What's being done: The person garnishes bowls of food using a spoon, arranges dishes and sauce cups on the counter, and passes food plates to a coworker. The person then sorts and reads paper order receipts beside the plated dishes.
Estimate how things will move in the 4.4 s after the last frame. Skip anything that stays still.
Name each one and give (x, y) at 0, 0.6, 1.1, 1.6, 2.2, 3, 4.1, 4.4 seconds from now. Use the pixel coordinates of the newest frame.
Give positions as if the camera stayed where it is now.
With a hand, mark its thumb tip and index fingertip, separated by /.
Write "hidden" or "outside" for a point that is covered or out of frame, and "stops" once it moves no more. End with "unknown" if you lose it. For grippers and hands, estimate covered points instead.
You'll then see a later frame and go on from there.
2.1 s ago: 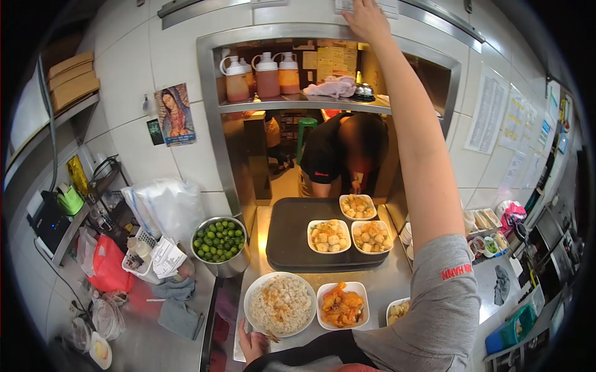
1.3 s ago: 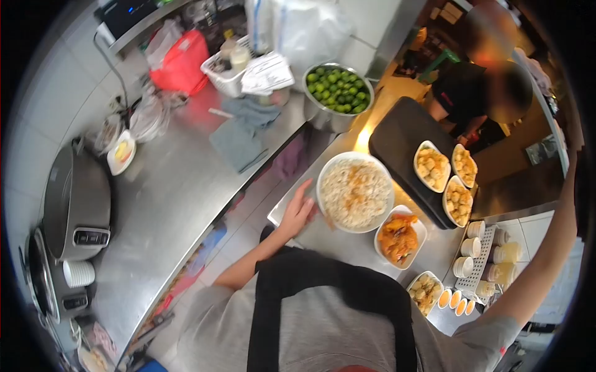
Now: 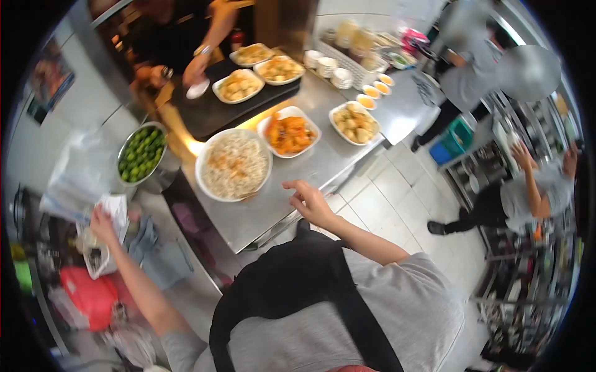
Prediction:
square white dish of fried tofu cubes: (355, 124) (356, 124) (339, 172) (215, 331) (201, 347) stops
white paper napkin: hidden hidden hidden hidden hidden hidden outside (356, 105)
left hand: (98, 204)/(99, 202) (138, 273)/(129, 271) (228, 285)/(215, 279) outside (267, 278)/(244, 272) (333, 184)/(334, 185) (261, 59)/(281, 53) (332, 101)/(340, 103)
right hand: (298, 192)/(292, 178) (378, 129)/(374, 123) (362, 157)/(350, 149) (219, 309)/(211, 300) (302, 230)/(296, 230) outside outside (366, 118)/(357, 109)

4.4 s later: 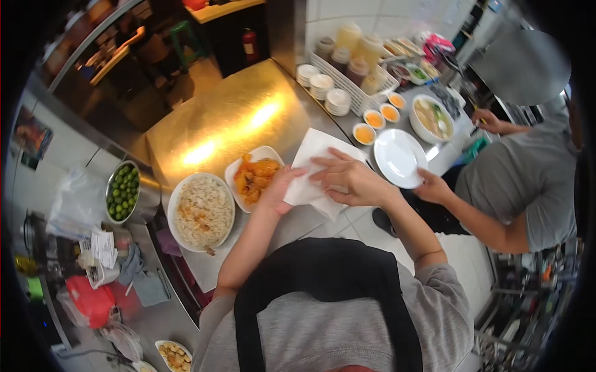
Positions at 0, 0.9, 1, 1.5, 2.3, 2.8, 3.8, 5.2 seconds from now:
round white bowl of fried rice: (201, 212) (201, 212) (201, 212) (201, 212) (185, 182) (184, 167) stops
square white dish of orange glazed food: (255, 179) (255, 179) (255, 179) (255, 179) (237, 148) (235, 137) stops
white paper napkin: (319, 172) (404, 151) (400, 150) (406, 161) hidden hidden hidden hidden
left hand: (295, 158)/(311, 155) (387, 156)/(390, 145) (388, 167)/(391, 157) (288, 243)/(285, 235) (180, 211)/(166, 207) (178, 215)/(179, 210) outside (363, 190)/(358, 182)
right hand: (334, 188)/(322, 176) (417, 153)/(414, 153) (416, 155)/(416, 153) (352, 192)/(350, 193) (261, 146)/(262, 134) (279, 168)/(277, 165) (356, 277)/(359, 274) (380, 50)/(376, 47)

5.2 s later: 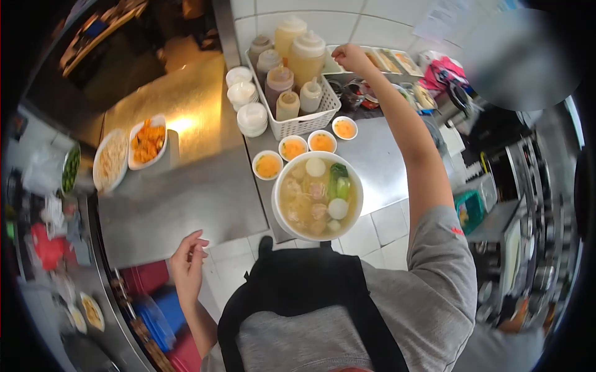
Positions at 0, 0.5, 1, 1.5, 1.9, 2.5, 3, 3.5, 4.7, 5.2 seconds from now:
left hand: (200, 243)/(202, 231) (284, 268)/(279, 259) (293, 277)/(287, 267) (285, 262)/(281, 252) (277, 217)/(273, 206) (266, 253)/(264, 241) (274, 257)/(270, 246) (294, 259)/(290, 250) (297, 271)/(292, 262) (299, 279)/(293, 271)
right hand: (337, 56)/(334, 52) (308, 68)/(302, 60) (313, 75)/(305, 74) (320, 47)/(323, 50) (333, 161)/(328, 160) (338, 201)/(335, 195) (405, 59)/(403, 59) (389, 54)/(390, 53) (335, 64)/(329, 61) (359, 47)/(352, 44)

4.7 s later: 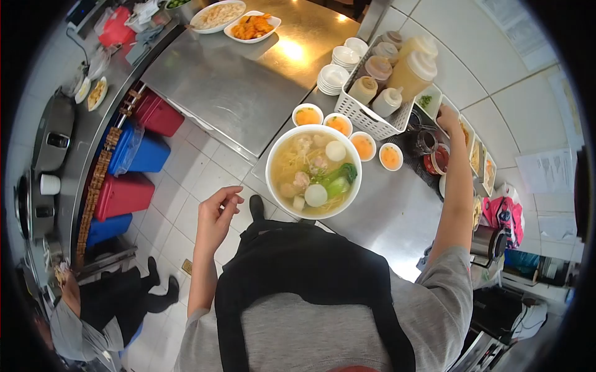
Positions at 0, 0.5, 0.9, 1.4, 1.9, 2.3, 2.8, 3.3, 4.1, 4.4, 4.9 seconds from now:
white bowl of noodle soup: (313, 171) (313, 171) (313, 171) (313, 171) (320, 170) (313, 170) (255, 131) (207, 70) (206, 56) stops
round white plate: (308, 176) (308, 176) (308, 176) (308, 176) (315, 175) (309, 180) (260, 147) (214, 82) (215, 67) stops
crumpled grey cloth: (439, 248) (439, 248) (439, 248) (439, 248) (439, 248) (439, 248) (439, 248) (439, 248) (439, 248) (439, 248) (449, 236)
left hand: (235, 196)/(241, 187) (230, 203)/(234, 194) (218, 215)/(223, 203) (169, 210)/(174, 201) (259, 145)/(272, 138) (262, 138)/(274, 136) (209, 106)/(223, 105) (182, 60)/(193, 59) (174, 47)/(187, 49) (142, 76)/(151, 73) (125, 106)/(131, 101)
right hand: (436, 114)/(434, 108) (460, 104)/(457, 98) (331, 165)/(325, 155) (380, 169)/(396, 158) (368, 183)/(358, 172) (352, 188)/(344, 177) (288, 139)/(287, 135) (236, 66)/(247, 69) (218, 62)/(237, 61) (366, 159)/(384, 159) (448, 238)/(457, 237)

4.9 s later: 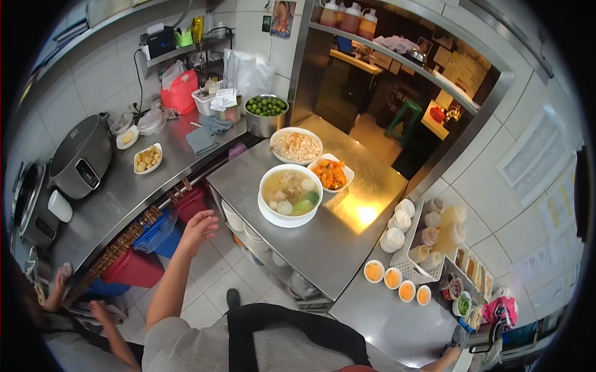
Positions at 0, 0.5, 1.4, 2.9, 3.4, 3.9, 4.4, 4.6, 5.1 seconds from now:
crumpled grey cloth: (458, 339) (438, 336) (423, 349) hidden hidden hidden hidden hidden hidden
left hand: (210, 217)/(213, 211) (209, 272)/(209, 273) (105, 250)/(107, 246) (169, 193)/(172, 185) (161, 166)/(162, 160) (158, 146)/(161, 140) (168, 147)/(171, 143) (165, 152)/(169, 148) (165, 158)/(169, 153)
right hand: (457, 340)/(464, 338) (433, 343)/(435, 340) (407, 326)/(418, 335) (211, 120)/(213, 114) (224, 92)/(227, 85) (228, 84)/(227, 82) (219, 99)/(220, 91) (219, 101)/(219, 92) (223, 93)/(220, 90)

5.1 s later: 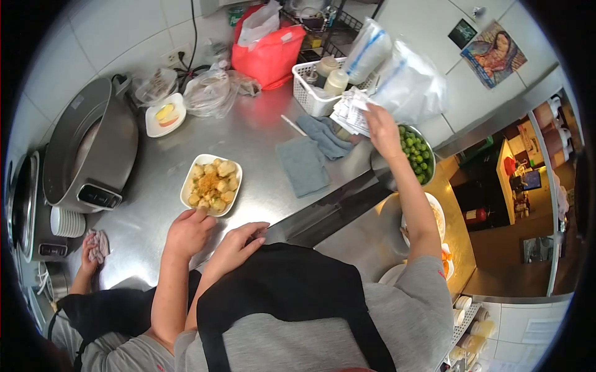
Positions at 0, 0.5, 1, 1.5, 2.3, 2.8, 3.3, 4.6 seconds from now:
left hand: (263, 238)/(267, 224) (280, 226)/(286, 215) (280, 216)/(285, 210) (278, 215)/(284, 209) (278, 214)/(284, 209) (304, 195)/(309, 190) (353, 119)/(346, 119) (345, 121)/(340, 124)
right hand: (372, 118)/(369, 110) (368, 128)/(364, 119) (366, 128)/(364, 118) (380, 102)/(378, 92) (362, 122)/(372, 101) (373, 113)/(375, 102) (381, 106)/(384, 97) (387, 101)/(387, 92)

